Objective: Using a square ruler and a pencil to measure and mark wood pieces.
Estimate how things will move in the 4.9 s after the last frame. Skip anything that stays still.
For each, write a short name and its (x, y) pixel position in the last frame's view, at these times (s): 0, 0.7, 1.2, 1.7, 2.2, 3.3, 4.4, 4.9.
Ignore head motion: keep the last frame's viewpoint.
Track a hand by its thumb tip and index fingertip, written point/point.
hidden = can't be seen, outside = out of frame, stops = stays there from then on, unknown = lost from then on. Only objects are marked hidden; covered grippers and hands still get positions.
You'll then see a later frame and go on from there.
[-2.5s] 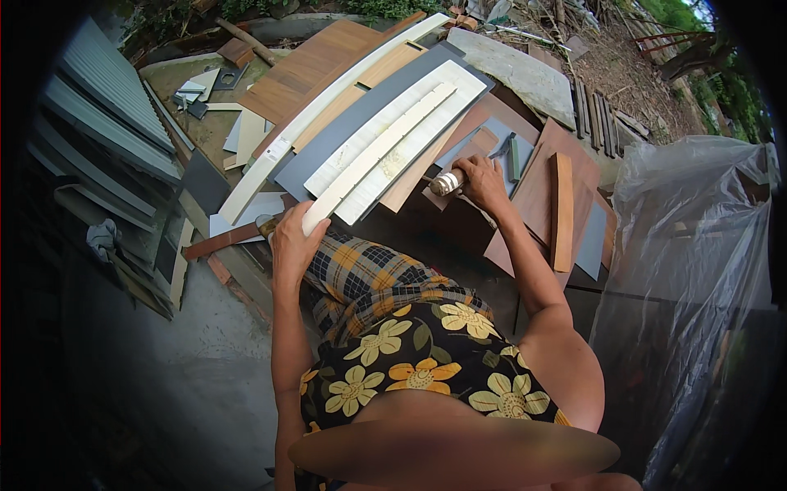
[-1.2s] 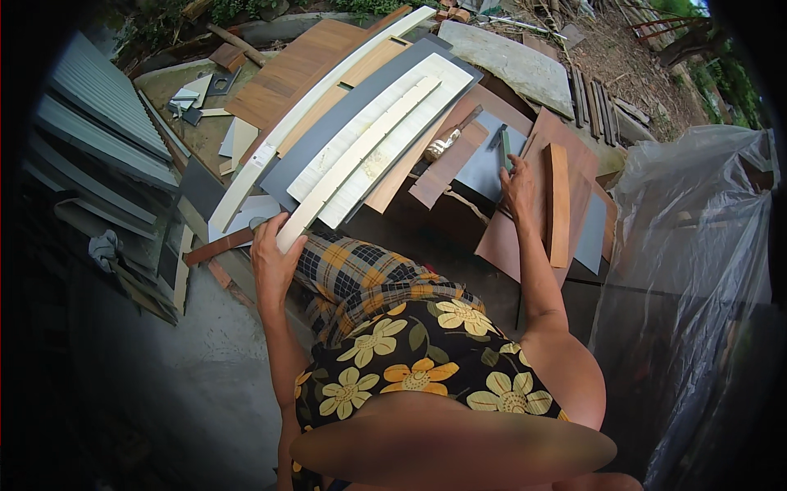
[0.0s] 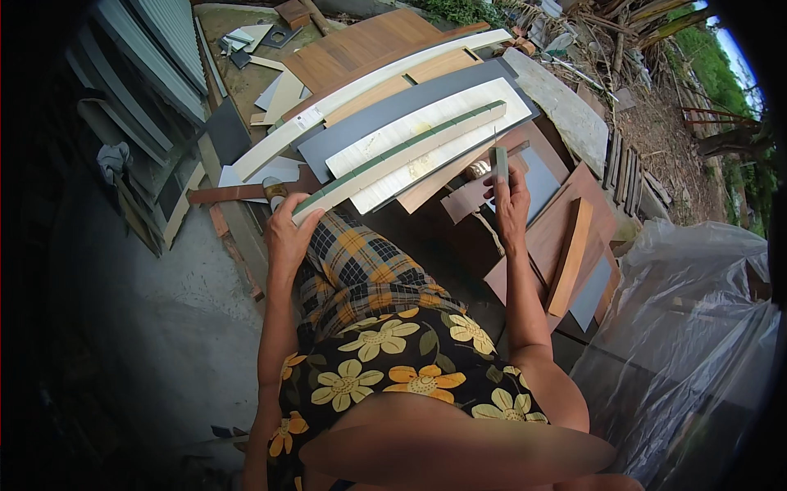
narrow cream wood strip with green edge: (400, 153) (403, 158) (402, 154) (402, 155) (408, 159) (406, 160) (412, 161) (419, 160)
metal square ruler with green handle: (500, 160) (459, 150) (473, 138) (512, 119) (508, 120) (478, 135) (405, 191) (347, 242)
left hand: (320, 210)/(310, 200) (323, 215)/(318, 200) (323, 213)/(316, 199) (322, 214)/(315, 198) (334, 218)/(327, 203) (336, 217)/(329, 208) (350, 219)/(342, 211) (348, 225)/(336, 212)
right hand: (499, 178)/(497, 168) (472, 166)/(473, 149) (487, 151)/(487, 136) (515, 129)/(513, 128) (512, 128)/(503, 134) (479, 154)/(473, 155) (419, 214)/(406, 206) (367, 257)/(357, 236)

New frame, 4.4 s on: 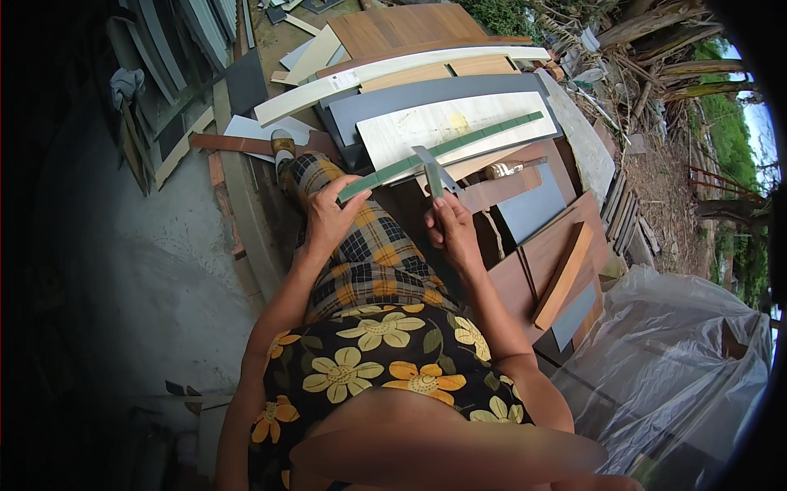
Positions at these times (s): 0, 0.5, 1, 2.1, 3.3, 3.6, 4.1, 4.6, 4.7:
narrow cream wood strip with green edge: (443, 149) (448, 149) (447, 148) (446, 147) (441, 146) (451, 144) (442, 150) (422, 138) (424, 141)
metal square ruler with green handle: (434, 174) (361, 214) (352, 214) (384, 196) (523, 148) (545, 154) (544, 171) (510, 127) (512, 115)
left hand: (366, 191)/(360, 182) (360, 198)/(352, 181) (361, 198)/(354, 188) (353, 196)/(348, 185) (352, 195)/(348, 185) (348, 182)/(352, 178) (349, 181)/(355, 183) (343, 203)/(342, 182) (344, 208)/(344, 186)
right hand: (437, 202)/(424, 192) (375, 235)/(367, 211) (369, 233)/(355, 221) (394, 218)/(384, 210) (529, 160)/(513, 162) (549, 168)/(531, 164) (545, 186)/(526, 179) (515, 140)/(498, 140) (516, 127)/(499, 130)

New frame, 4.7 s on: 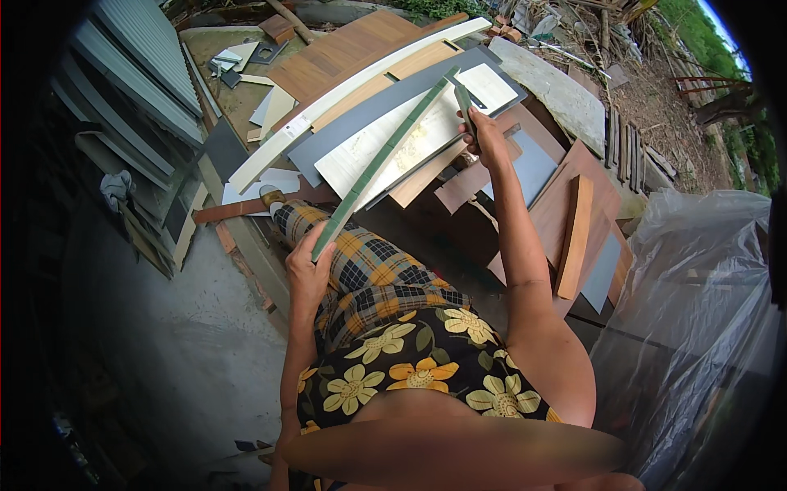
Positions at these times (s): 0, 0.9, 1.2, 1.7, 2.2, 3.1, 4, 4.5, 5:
metal square ruler with green handle: (464, 97) (449, 101) (457, 98) (460, 99) (463, 101) (442, 123) (421, 148) (413, 165) (367, 226)
left hand: (330, 243)/(324, 223) (326, 245)/(320, 226) (321, 243)/(315, 225) (311, 242)/(307, 226) (312, 239)/(307, 222) (315, 237)/(310, 220) (326, 235)/(321, 217) (345, 228)/(336, 211) (345, 227)/(338, 216)
right hand: (471, 107)/(457, 116) (460, 110)/(454, 121) (465, 106)/(461, 117) (468, 109)/(463, 119) (466, 114)/(462, 123) (457, 131)/(450, 141) (436, 161)/(429, 171) (421, 189)/(414, 195) (389, 236)/(381, 234)

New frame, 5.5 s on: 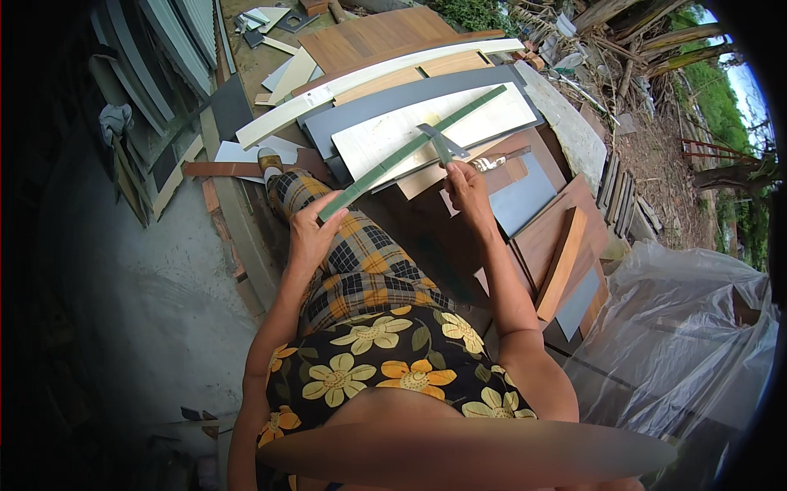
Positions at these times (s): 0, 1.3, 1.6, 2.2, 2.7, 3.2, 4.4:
narrow cream wood strip with green edge: (411, 147) (411, 146) (410, 147) (426, 134) stops
metal square ruler with green handle: (441, 146) (511, 101) (446, 145) (343, 191) stops
left hand: (343, 210)/(340, 193) (343, 207)/(340, 191) (342, 209)/(339, 193) (352, 195)/(345, 174) stops
right hand: (449, 165)/(440, 172) (510, 110)/(500, 120) (459, 160)/(449, 169) (346, 214)/(347, 189) stops

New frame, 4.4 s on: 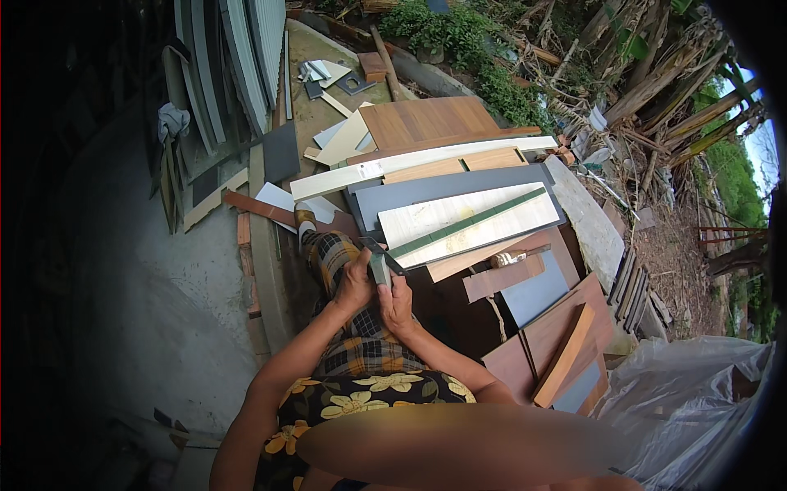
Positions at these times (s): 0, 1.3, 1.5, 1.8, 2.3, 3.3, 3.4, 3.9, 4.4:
narrow cream wood strip with green edge: (460, 226) (465, 230) (460, 228) (462, 229) (458, 236) (496, 239) (511, 252) (534, 286) (540, 293)
metal square ruler with green handle: (380, 264) (476, 236) (519, 209) (553, 204) (542, 228) (545, 263) (571, 277) (585, 299) (557, 302)
left hand: (381, 267)/(379, 247) (373, 252)/(378, 263) (367, 254)/(372, 265) (369, 254)/(379, 269) (364, 272)/(367, 260) (407, 255)/(409, 242) (422, 266)/(425, 253) (483, 312)/(481, 300) (479, 326)/(482, 306)
right hand: (378, 283)/(385, 260) (482, 254)/(474, 259) (522, 222)/(515, 230) (552, 211)/(544, 219) (543, 242)/(532, 246) (547, 285)/(534, 280) (569, 294)/(557, 285) (580, 314)/(572, 306) (555, 314)/(546, 308)

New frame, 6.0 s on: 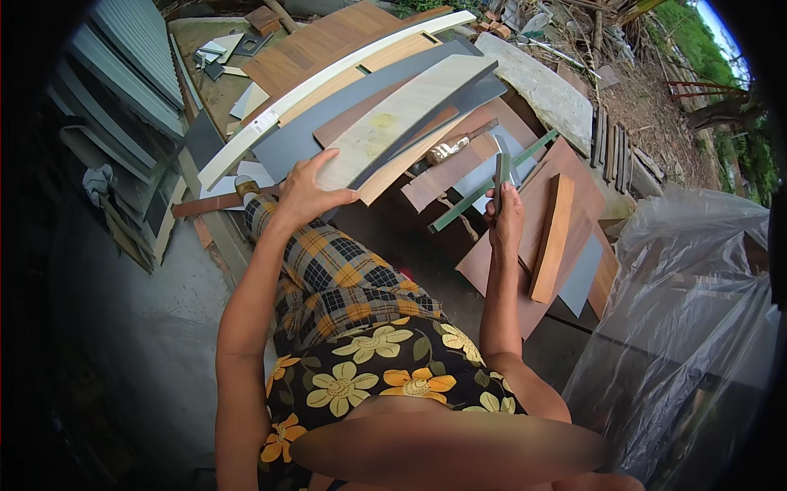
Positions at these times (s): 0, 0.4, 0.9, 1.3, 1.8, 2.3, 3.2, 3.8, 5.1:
metal square ruler with green handle: (503, 167) (413, 143) (484, 56) (412, 127) (406, 128) (402, 134) (316, 232) (382, 110) (416, 99)
wide whitish board with gray edge: (400, 122) (386, 141) (385, 135) (375, 138) (370, 137) (369, 140) (365, 136) (346, 161) (328, 166)
left hand: (350, 199)/(332, 153) (322, 215)/(327, 190) (315, 214)/(325, 193) (316, 209)/(325, 194) (318, 208)/(326, 194) (300, 234)/(318, 198) (313, 228)/(310, 218) (301, 249)/(300, 228) (255, 253)/(287, 231)
right hand: (508, 183)/(495, 186) (430, 165)/(417, 161) (486, 66)/(477, 75) (422, 150)/(415, 159) (417, 151)/(409, 161) (412, 157)/(403, 166) (345, 239)/(340, 228) (391, 128)/(383, 136) (426, 115)/(419, 130)

